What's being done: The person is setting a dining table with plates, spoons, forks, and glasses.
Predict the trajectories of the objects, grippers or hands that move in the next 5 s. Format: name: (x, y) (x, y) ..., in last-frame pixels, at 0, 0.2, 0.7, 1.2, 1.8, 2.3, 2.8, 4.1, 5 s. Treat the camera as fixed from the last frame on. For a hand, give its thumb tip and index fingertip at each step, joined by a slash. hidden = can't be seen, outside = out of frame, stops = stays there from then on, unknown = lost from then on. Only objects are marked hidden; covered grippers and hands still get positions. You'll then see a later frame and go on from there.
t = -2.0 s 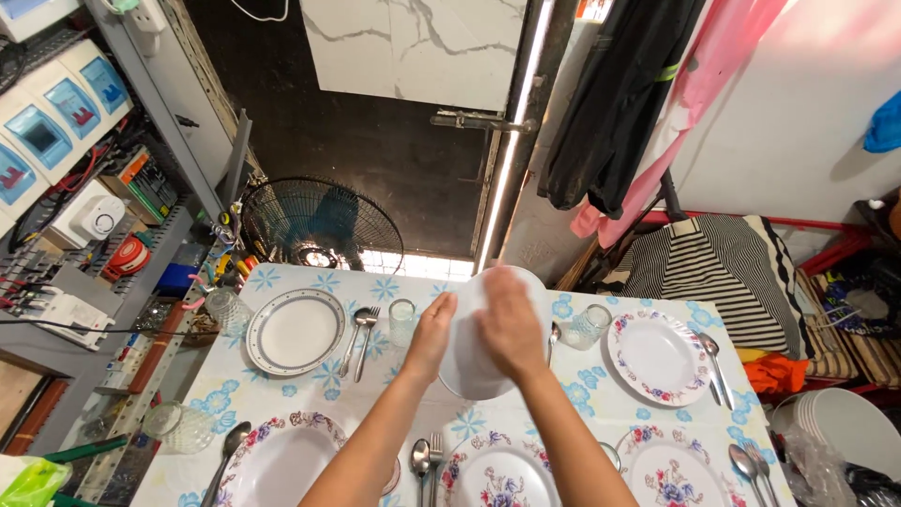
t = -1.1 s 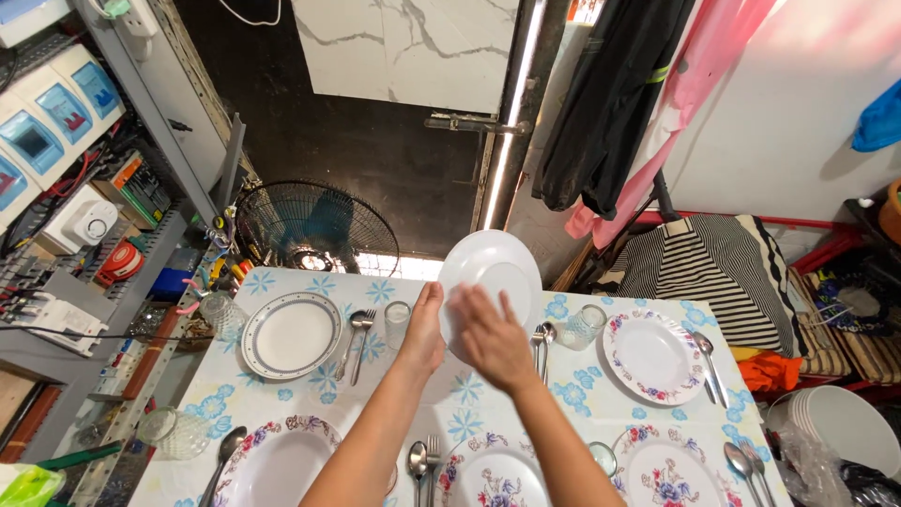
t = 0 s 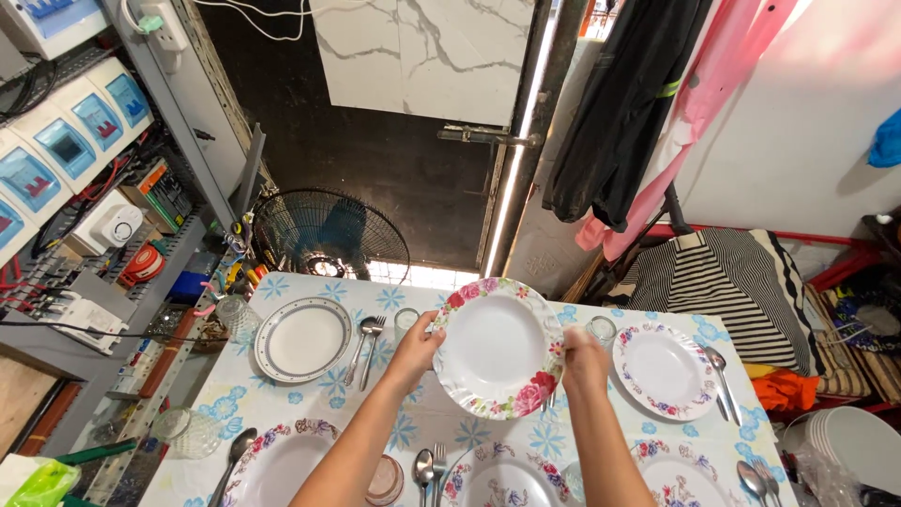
white plate with pink rose rim: (497, 348) (505, 353) (524, 348) (511, 325) (506, 354) (485, 303) (510, 339) (491, 300) (495, 315)
left hand: (445, 333)/(446, 316) (457, 334)/(458, 315) (467, 328)/(469, 307) (454, 318)/(456, 298) (463, 331)/(464, 309) (431, 312)/(428, 294) (478, 337)/(486, 320) (432, 315)/(436, 305) (442, 322)/(446, 311)
right hand: (567, 332)/(570, 326) (548, 323)/(554, 305) (476, 350)/(491, 312) (473, 361)/(478, 318) (510, 315)/(469, 289) (538, 329)/(535, 322) (513, 318)/(502, 312) (557, 309)/(566, 304) (481, 370)/(470, 348)

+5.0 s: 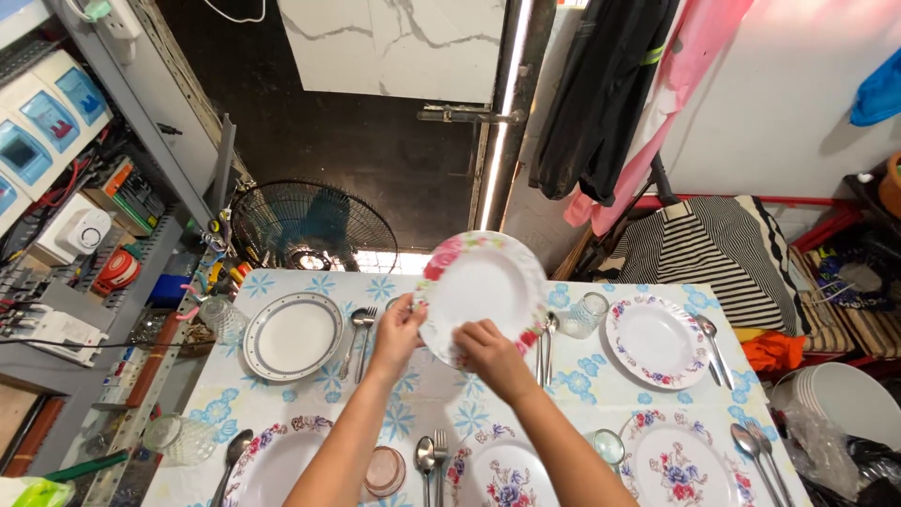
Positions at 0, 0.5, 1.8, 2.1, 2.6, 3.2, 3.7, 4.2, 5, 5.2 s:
white plate with pink rose rim: (480, 299) (473, 301) (476, 343) (467, 342) stops
white plate with purple and red floral rim: (657, 341) (657, 341) (657, 341) (657, 341) (657, 341) (657, 341) (657, 338) (699, 325) (660, 300) (674, 317)
left hand: (427, 308)/(431, 297) (422, 303)/(427, 298) (398, 323)/(407, 318) (414, 319)/(423, 314) (484, 325)/(491, 322) (594, 363)/(588, 355) (616, 356)/(610, 352) (635, 340)/(624, 320) (598, 320)/(585, 297) (609, 326)/(602, 304)
right hand: (469, 355)/(456, 333) (445, 368)/(451, 330) (508, 354)/(522, 360) (525, 345)/(526, 343) (601, 335)/(595, 331) (687, 372)/(684, 360) (676, 372)/(669, 362) (701, 326)/(702, 312) (667, 324)/(681, 296) (634, 338)/(648, 300)

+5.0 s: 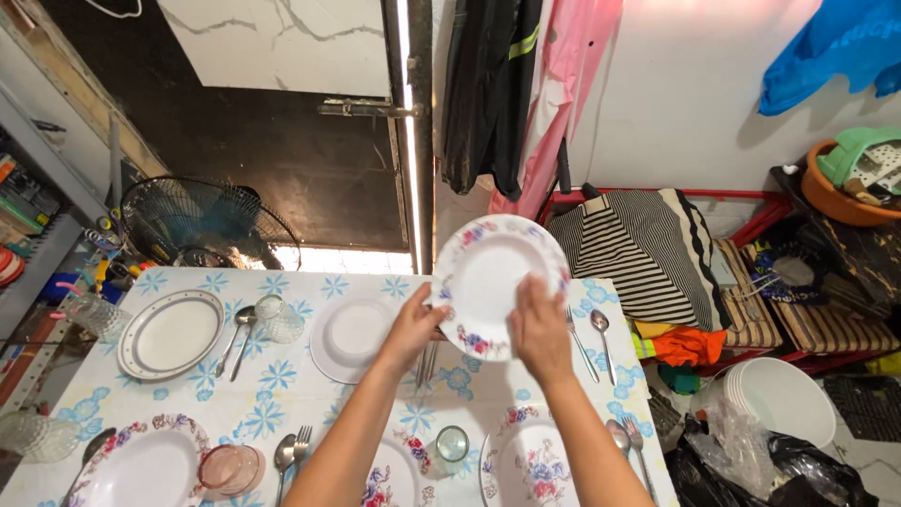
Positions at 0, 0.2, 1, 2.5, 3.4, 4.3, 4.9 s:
white plate with purple and red floral rim: (500, 286) (518, 304) (508, 296) (499, 315) (492, 299) (495, 308) (484, 289)
left hand: (449, 309)/(444, 286) (460, 315)/(462, 293) (453, 310)/(456, 289) (444, 327)/(436, 299) (442, 318)/(440, 292) (456, 336)/(450, 299) (434, 306)/(436, 285)
right hand: (513, 311)/(527, 281) (472, 326)/(487, 286) (477, 318)/(497, 279) (529, 296)/(524, 277) (546, 280)/(555, 265) (520, 265)/(512, 251) (525, 246)/(525, 235)

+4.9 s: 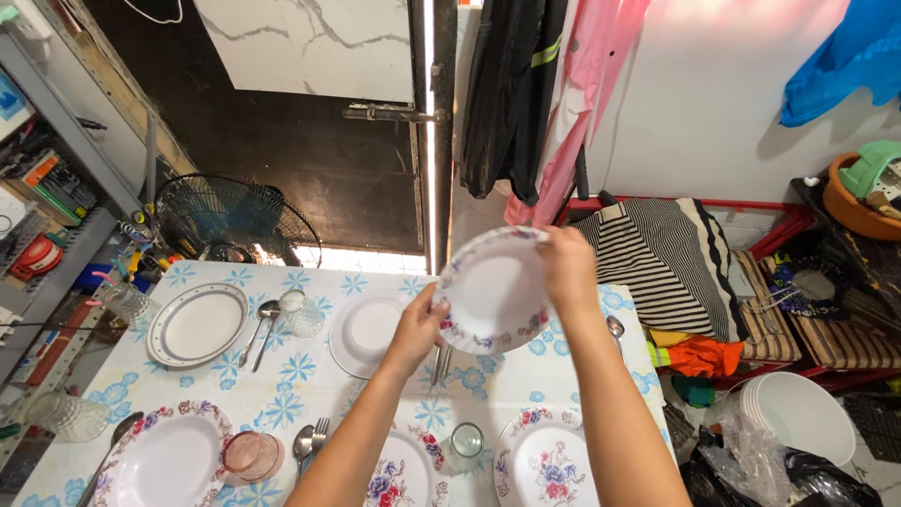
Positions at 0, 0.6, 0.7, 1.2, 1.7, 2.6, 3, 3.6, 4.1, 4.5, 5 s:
white plate with purple and red floral rim: (497, 290) (501, 289) (507, 310) (495, 285) (497, 282) (513, 307) (528, 314) (517, 277) (507, 298) (560, 314) (548, 321)
metal fork: (598, 352) (598, 352) (598, 352) (598, 352) (598, 352) (598, 352) (598, 352) (598, 352) (598, 352) (601, 321) (608, 316)
left hand: (447, 305)/(450, 285) (452, 302)/(456, 283) (462, 310)/(467, 292) (444, 305)/(447, 282) (448, 305)/(451, 284) (459, 313)/(459, 290) (473, 320)/(480, 294) (461, 293)/(459, 278) (465, 302)/(461, 285) (531, 346)/(550, 314) (543, 349)/(569, 333)
right hand: (538, 248)/(539, 238) (555, 258)/(563, 240) (530, 261)/(523, 248) (552, 269)/(553, 263) (548, 286)/(552, 286) (556, 281)/(555, 263) (521, 287)/(512, 273) (477, 325)/(476, 309) (583, 343)/(589, 339) (591, 365)/(597, 365) (591, 353)/(595, 355)

